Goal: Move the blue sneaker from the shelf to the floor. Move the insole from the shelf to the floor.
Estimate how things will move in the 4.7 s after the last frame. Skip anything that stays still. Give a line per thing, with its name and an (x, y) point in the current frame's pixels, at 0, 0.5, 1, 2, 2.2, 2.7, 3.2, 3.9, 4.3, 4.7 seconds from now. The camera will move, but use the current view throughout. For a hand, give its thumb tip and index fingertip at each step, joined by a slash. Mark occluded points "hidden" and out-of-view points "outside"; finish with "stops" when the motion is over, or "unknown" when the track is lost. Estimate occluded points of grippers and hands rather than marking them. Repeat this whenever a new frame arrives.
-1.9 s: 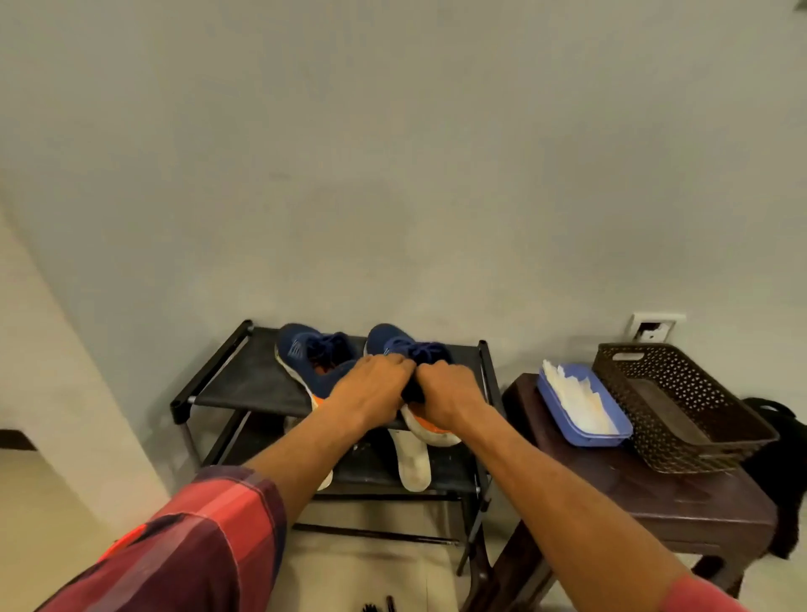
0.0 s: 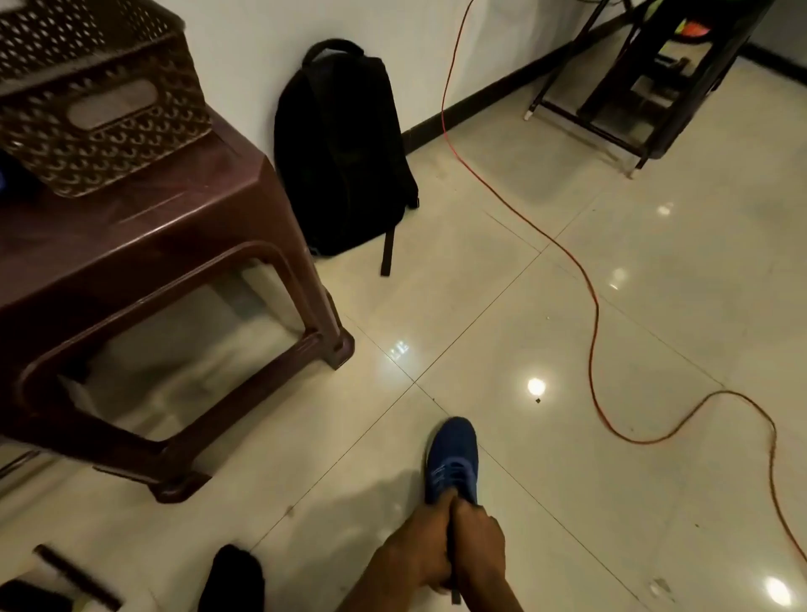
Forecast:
blue sneaker with orange heel: (451, 490) hidden hidden hidden hidden (478, 515) (478, 515) (478, 515) hidden hidden
blue sneaker with orange heel: hidden hidden hidden hidden hidden (616, 399) (540, 506) (541, 528) hidden hidden
left hand: (477, 510)/(488, 488) (60, 353)/(41, 180) unknown
right hand: (448, 525)/(448, 495) (107, 295)/(88, 249) unknown

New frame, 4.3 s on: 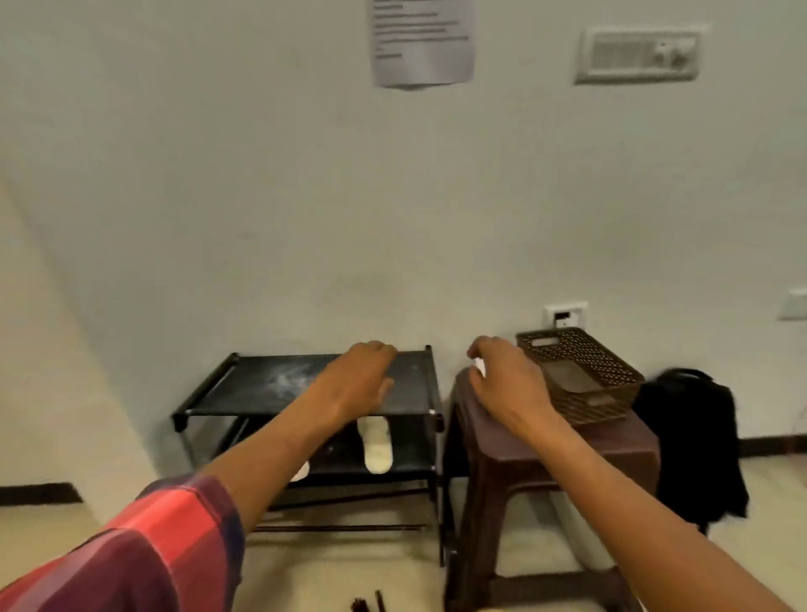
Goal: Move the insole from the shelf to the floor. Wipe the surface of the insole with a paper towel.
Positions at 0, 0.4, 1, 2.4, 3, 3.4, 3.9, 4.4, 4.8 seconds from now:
white insole with dark worn toe: (300, 471) (300, 471) (283, 445) outside outside outside hidden hidden hidden
white insole with light grey worn toe: (375, 443) (375, 443) (371, 441) outside outside outside outside stops
left hand: (389, 380)/(390, 355) (282, 444)/(283, 425) (287, 481)/(297, 454) outside outside outside (119, 574)/(128, 545) (389, 371)/(390, 351) (459, 373)/(464, 369)
right hand: (472, 365)/(473, 356) (346, 414)/(351, 412) (380, 486)/(365, 451) outside outside outside (168, 543)/(169, 535) (453, 341)/(452, 342) (509, 367)/(511, 368)

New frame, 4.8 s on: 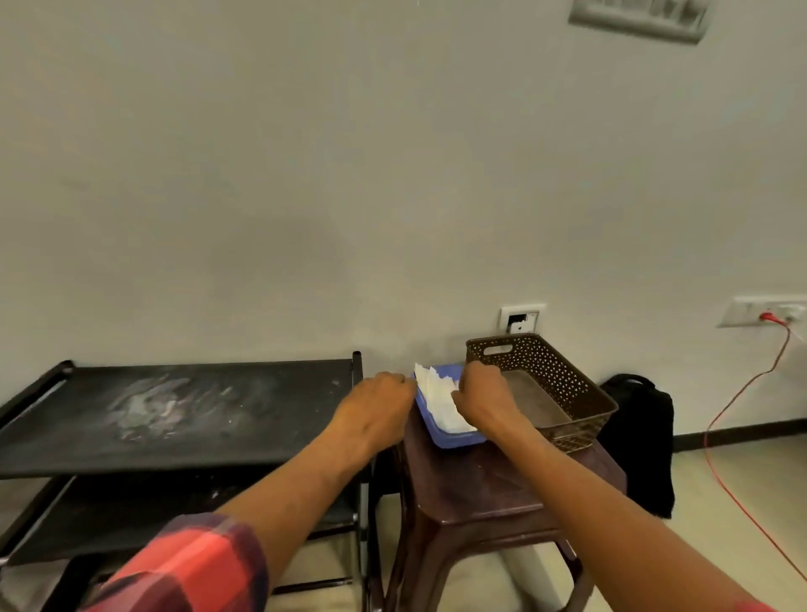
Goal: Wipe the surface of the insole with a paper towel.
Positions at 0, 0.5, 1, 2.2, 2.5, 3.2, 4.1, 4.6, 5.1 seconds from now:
white paper towel: (439, 396) (435, 370) (432, 345) outside outside outside hidden hidden hidden
left hand: (395, 403)/(402, 397) (447, 410)/(447, 380) (430, 327)/(426, 330) outside outside outside unknown
right hand: (460, 392)/(462, 393) (461, 380)/(460, 385) (440, 340)/(456, 327) outside outside outside unknown

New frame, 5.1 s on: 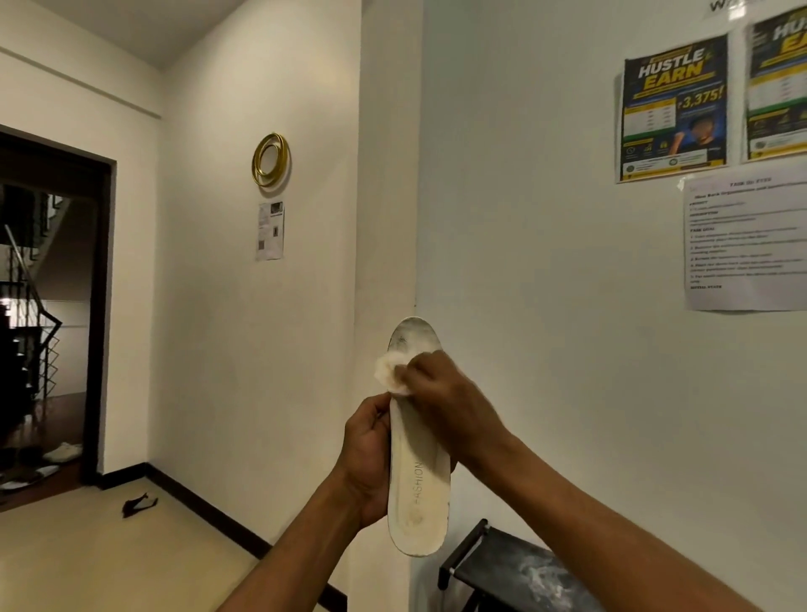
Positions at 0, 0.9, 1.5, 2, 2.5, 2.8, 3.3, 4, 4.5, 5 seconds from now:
white insole with light grey worn toe: (417, 439) (441, 385) (452, 396) (439, 335) (484, 303) (487, 305) (476, 310) (447, 295) (433, 291) (422, 282)
white paper towel: (392, 372) (437, 264) (446, 302) (442, 292) (467, 230) (472, 222) (458, 268) (450, 304) (441, 342) (431, 398)
left hand: (398, 392)/(441, 403) (423, 339)/(473, 360) (423, 338)/(489, 349) (402, 279)/(474, 289) (437, 247)/(515, 255) (438, 251)/(511, 260) (432, 257)/(503, 269) (415, 261)/(484, 259) (410, 251)/(469, 251) (397, 249)/(464, 248)
right hand: (408, 410)/(405, 378) (452, 311)/(443, 273) (474, 351)/(460, 310) (468, 330)/(460, 296) (479, 263)/(480, 231) (479, 248)/(482, 225) (465, 306)/(462, 284) (459, 338)/(459, 316) (441, 375)/(439, 349) (445, 435)/(434, 400)

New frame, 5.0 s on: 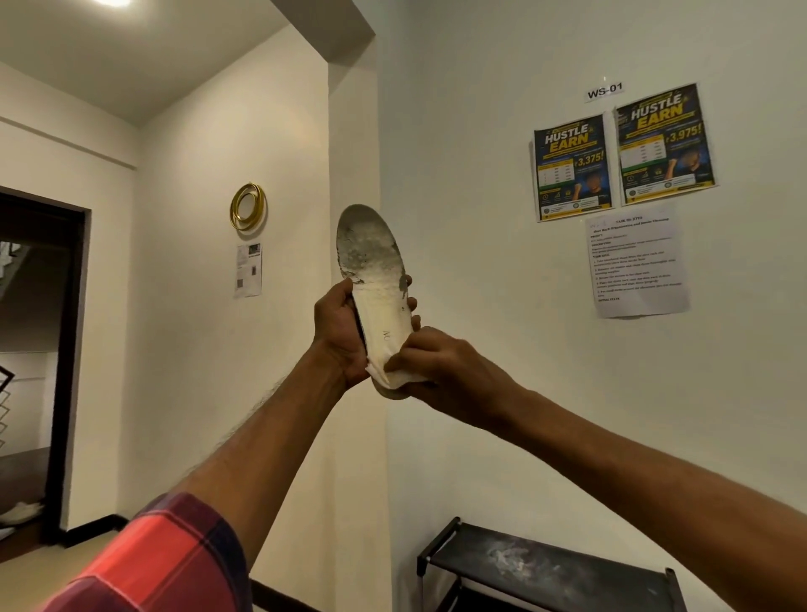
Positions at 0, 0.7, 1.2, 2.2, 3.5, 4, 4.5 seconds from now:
white insole with light grey worn toe: (378, 300) (388, 301) (392, 305) (419, 319) (418, 331) (410, 324) (402, 316)
white paper towel: (387, 368) (411, 361) (413, 329) (427, 271) (394, 249) (378, 281) (388, 305)
left hand: (362, 281)/(406, 278) (372, 282)/(417, 282) (371, 286)/(413, 286) (402, 292)/(443, 295) (401, 296)/(443, 310) (392, 291)/(428, 290) (382, 293)/(419, 292)
right hand: (396, 390)/(389, 370) (431, 374)/(421, 363) (431, 350)/(425, 339) (442, 298)/(441, 282) (400, 265)/(409, 253) (393, 294)/(390, 282) (393, 321)/(388, 313)

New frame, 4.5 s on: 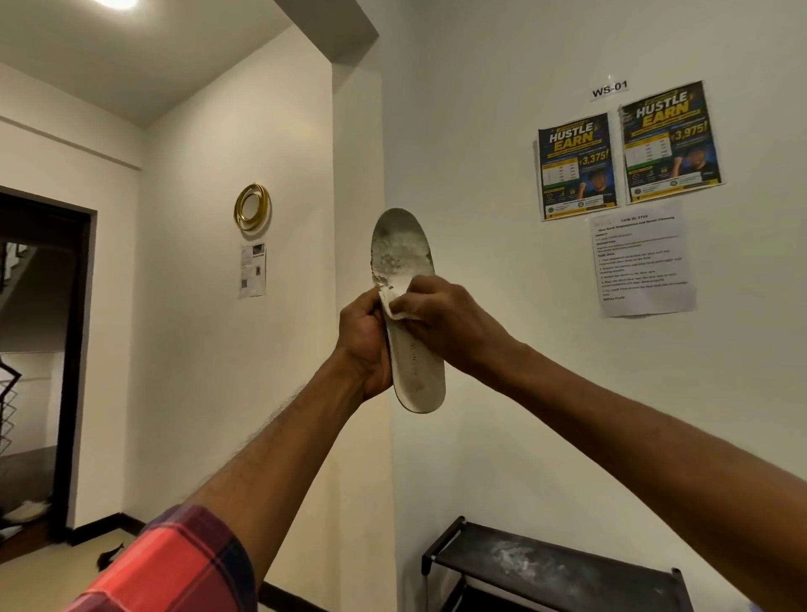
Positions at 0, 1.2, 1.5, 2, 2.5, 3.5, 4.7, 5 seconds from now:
white insole with light grey worn toe: (409, 315) (392, 306) (387, 305) (391, 304) (413, 307) (436, 320) (399, 306) (393, 300)
white paper towel: (395, 304) (392, 396) (403, 382) (413, 350) (426, 290) (440, 226) (387, 306) (394, 328)
left hand: (389, 292)/(425, 291) (367, 281)/(414, 284) (366, 284)/(413, 286) (367, 286)/(412, 286) (391, 283)/(432, 285) (420, 285)/(465, 302) (380, 284)/(418, 284) (370, 277)/(413, 285)
right hand: (399, 320)/(394, 312) (403, 409)/(390, 393) (417, 401)/(404, 382) (433, 370)/(424, 354) (440, 305)/(434, 299) (446, 239)/(447, 231) (397, 325)/(393, 317) (402, 344)/(398, 333)

